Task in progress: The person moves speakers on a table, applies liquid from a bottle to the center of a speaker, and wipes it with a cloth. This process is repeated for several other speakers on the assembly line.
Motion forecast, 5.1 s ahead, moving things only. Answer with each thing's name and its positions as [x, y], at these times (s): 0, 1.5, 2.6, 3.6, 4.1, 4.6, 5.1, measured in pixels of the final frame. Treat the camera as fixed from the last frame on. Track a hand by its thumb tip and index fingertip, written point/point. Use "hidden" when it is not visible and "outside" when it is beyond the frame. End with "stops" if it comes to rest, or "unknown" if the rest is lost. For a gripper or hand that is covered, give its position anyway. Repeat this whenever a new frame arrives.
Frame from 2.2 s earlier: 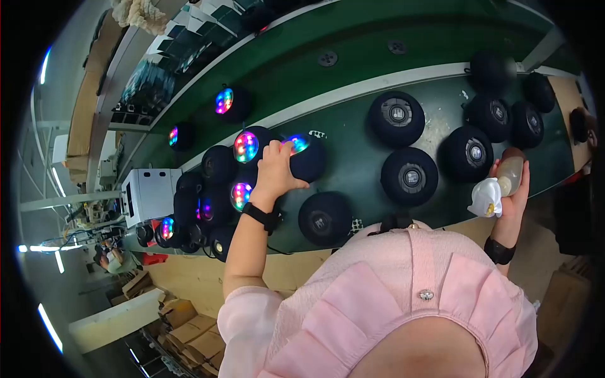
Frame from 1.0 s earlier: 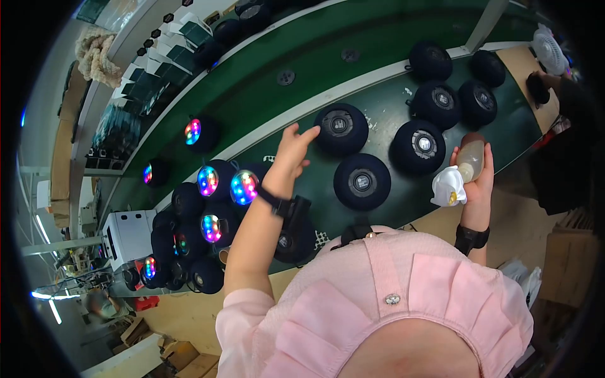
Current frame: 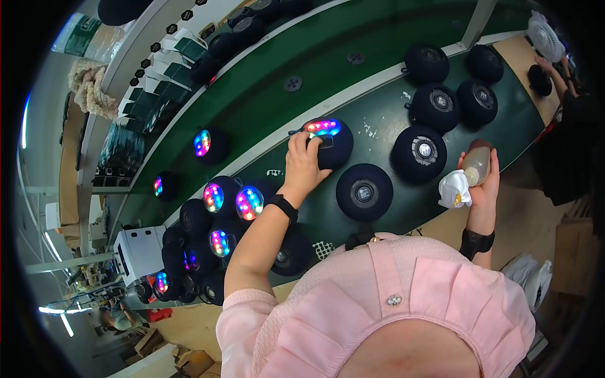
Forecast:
glue bottle with white cloth on nozzle: [474, 167] [466, 158] [479, 163] [452, 158] [455, 161] [484, 176] [476, 165]
round black LED speaker: [327, 143] [319, 161] [332, 135] stops
round black LED speaker: [211, 145] [211, 145] [211, 145] [211, 145] [211, 145] [244, 113] [261, 100]
left hand: [329, 171]/[320, 138] [259, 269]/[235, 223] [339, 148]/[327, 133] [304, 269]/[272, 255] [294, 165]/[275, 155] [232, 115]/[241, 118] [270, 100]/[249, 109]
right hand: [493, 150]/[477, 145] [484, 137]/[464, 136] [497, 144]/[480, 142] [470, 135]/[452, 136] [473, 140]/[457, 137] [504, 156]/[491, 151] [493, 143]/[477, 142]

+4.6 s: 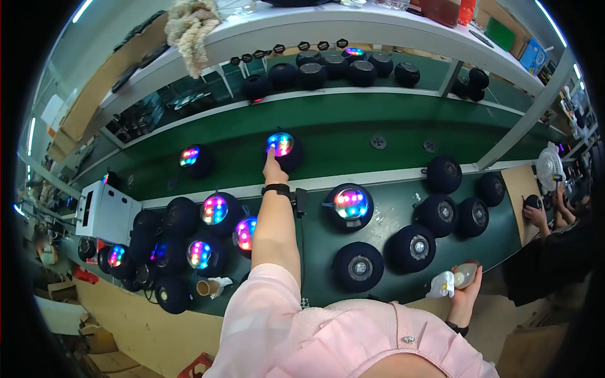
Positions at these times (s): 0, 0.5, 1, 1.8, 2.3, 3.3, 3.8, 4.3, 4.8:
glue bottle with white cloth on nozzle: [461, 277] [457, 267] [460, 269] [446, 267] [432, 260] [434, 255] [431, 246] [435, 249] [444, 265]
round black LED speaker: [357, 266] [357, 266] [357, 266] [360, 266] [360, 266] [374, 280] [374, 280] [375, 281] [380, 281]
round black LED speaker: [284, 150] [308, 149] [284, 184] [293, 200] stops
left hand: [270, 146]/[273, 152] [312, 152]/[287, 149] [297, 196]/[289, 171] [358, 288]/[348, 257] [358, 288]/[347, 254] [374, 271]/[373, 266] [372, 260]/[369, 259] [373, 267]/[369, 266] [378, 299]/[389, 273]
right hand: [482, 264]/[472, 259] [477, 253]/[464, 250] [480, 257]/[466, 253] [467, 254]/[455, 250] [455, 250]/[442, 245] [458, 247]/[448, 241] [448, 236]/[445, 230] [459, 237]/[442, 233] [465, 255]/[451, 249]

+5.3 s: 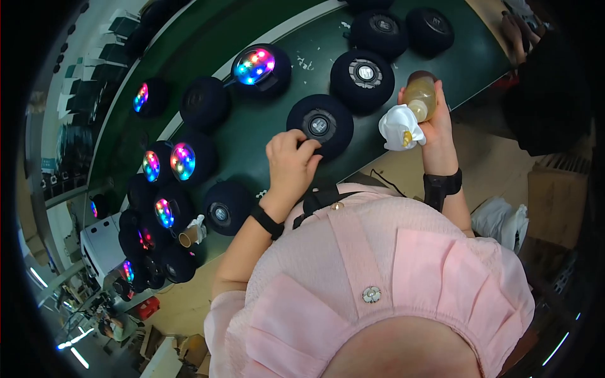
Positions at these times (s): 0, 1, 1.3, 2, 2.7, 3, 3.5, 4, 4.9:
glue bottle with white cloth on nozzle: [417, 100] [404, 89] [416, 93] [461, 112] [460, 105] [444, 96] [450, 101] [442, 98] [464, 118]
round black LED speaker: [261, 72] [261, 72] [261, 72] [261, 72] [263, 68] [265, 72] [294, 55] [314, 107] [312, 112]
round black LED speaker: [320, 126] [314, 117] [312, 119] [369, 83] [398, 54] stops
round black LED speaker: [149, 97] [149, 97] [149, 97] [149, 97] [149, 97] [149, 97] [149, 97] [149, 97] [190, 52]
left hand: [320, 160]/[318, 149] [286, 110]/[284, 111] [317, 150]/[278, 114] [367, 108]/[342, 67] [279, 56]/[257, 45] [247, 74]/[240, 88] [296, 68]/[256, 64] [315, 141]/[326, 130] [185, 45]/[182, 67]
right hand: [439, 82]/[414, 80] [428, 69]/[406, 65] [437, 76]/[417, 73] [484, 103]/[465, 95] [479, 94]/[460, 89] [462, 81]/[442, 79] [466, 88]/[447, 85] [460, 85]/[439, 81] [484, 103]/[465, 99]

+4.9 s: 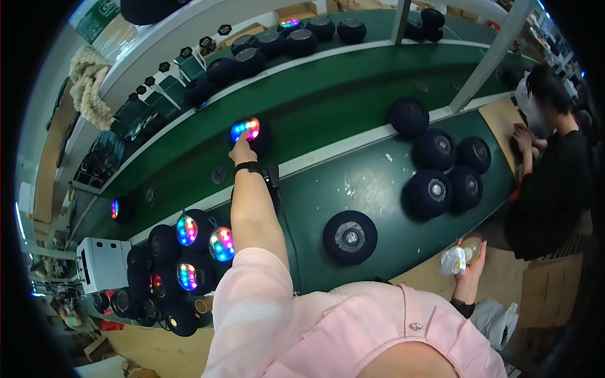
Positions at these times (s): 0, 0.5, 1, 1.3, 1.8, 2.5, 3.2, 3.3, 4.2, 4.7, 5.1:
glue bottle with white cloth on nozzle: [468, 251] [461, 235] [457, 214] [439, 209] [446, 222] [464, 234] [464, 233] [463, 233] [460, 232] [466, 234] [464, 239]
round black LED speaker: [250, 136] [332, 170] [328, 186] stops
cardboard tube with white cloth: [203, 305] [203, 305] [203, 305] [203, 305] [195, 310] [323, 177] [332, 174] [332, 174] [333, 175] [325, 183] [359, 238]
left hand: [250, 130]/[238, 147] [334, 194]/[338, 166] [302, 285]/[291, 267] [207, 310]/[189, 316] [196, 305]/[181, 311] [335, 179]/[309, 165] [339, 180]/[319, 163] [340, 179]/[320, 163] [341, 181]/[321, 164] [338, 183]/[310, 170] [366, 243]/[349, 225]
right hand: [486, 239]/[472, 235] [477, 224]/[460, 222] [471, 207]/[447, 204] [453, 198]/[425, 199] [461, 206]/[443, 205] [481, 222]/[465, 219] [480, 222]/[467, 218] [478, 221]/[465, 218] [476, 221]/[462, 218] [483, 223]/[466, 218] [481, 229]/[466, 224]

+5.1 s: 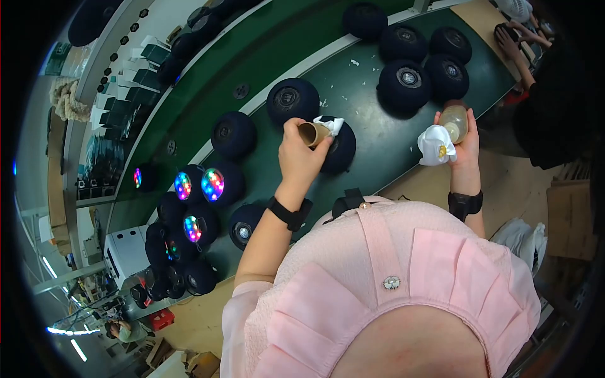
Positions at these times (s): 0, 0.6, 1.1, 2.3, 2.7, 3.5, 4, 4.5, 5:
glue bottle with white cloth on nozzle: [452, 125] [441, 115] [432, 114] [401, 110] [402, 106] [340, 86] [324, 86] [335, 89] [363, 86]
cardboard tube with white cloth: [316, 132] [272, 144] [304, 137] [214, 248] stops
left hand: [329, 138]/[302, 122] [289, 148]/[255, 139] [317, 143]/[291, 127] [223, 244]/[199, 250] [201, 240]/[189, 238] [333, 166]/[296, 135] stops
right hand: [469, 110]/[450, 107] [459, 96]/[436, 96] [448, 96]/[427, 98] [415, 88]/[396, 93] [420, 84]/[403, 87] [343, 68]/[347, 68] [319, 74]/[336, 61] [336, 77]/[349, 66] [379, 65]/[368, 67]

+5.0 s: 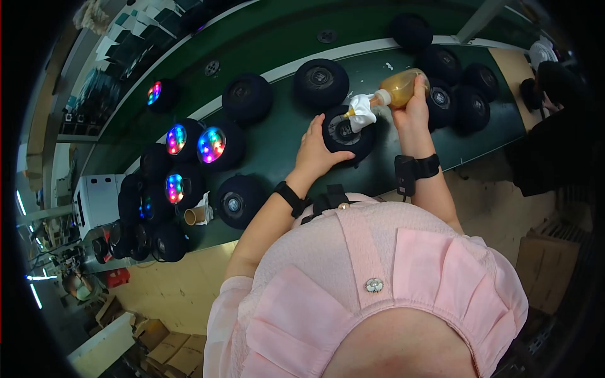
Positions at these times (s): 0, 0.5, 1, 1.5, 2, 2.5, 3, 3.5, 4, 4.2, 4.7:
glue bottle with white cloth on nozzle: [399, 90] [412, 82] [396, 75] [389, 74] [395, 70] [431, 95] [432, 110] [423, 100] [411, 94] [405, 93] [393, 83]
round black LED speaker: [348, 133] [348, 133] [348, 133] [348, 132] [348, 132] [348, 133] [347, 129] [343, 128] [338, 127] stops
right hand: [422, 77]/[409, 75] [425, 70]/[428, 69] [397, 65]/[418, 60] [383, 67]/[411, 55] [394, 62]/[417, 55] [456, 83]/[439, 78] [457, 100]/[442, 94] [445, 90]/[434, 85] [427, 80]/[421, 78] [415, 79]/[414, 77] [390, 74]/[411, 65]

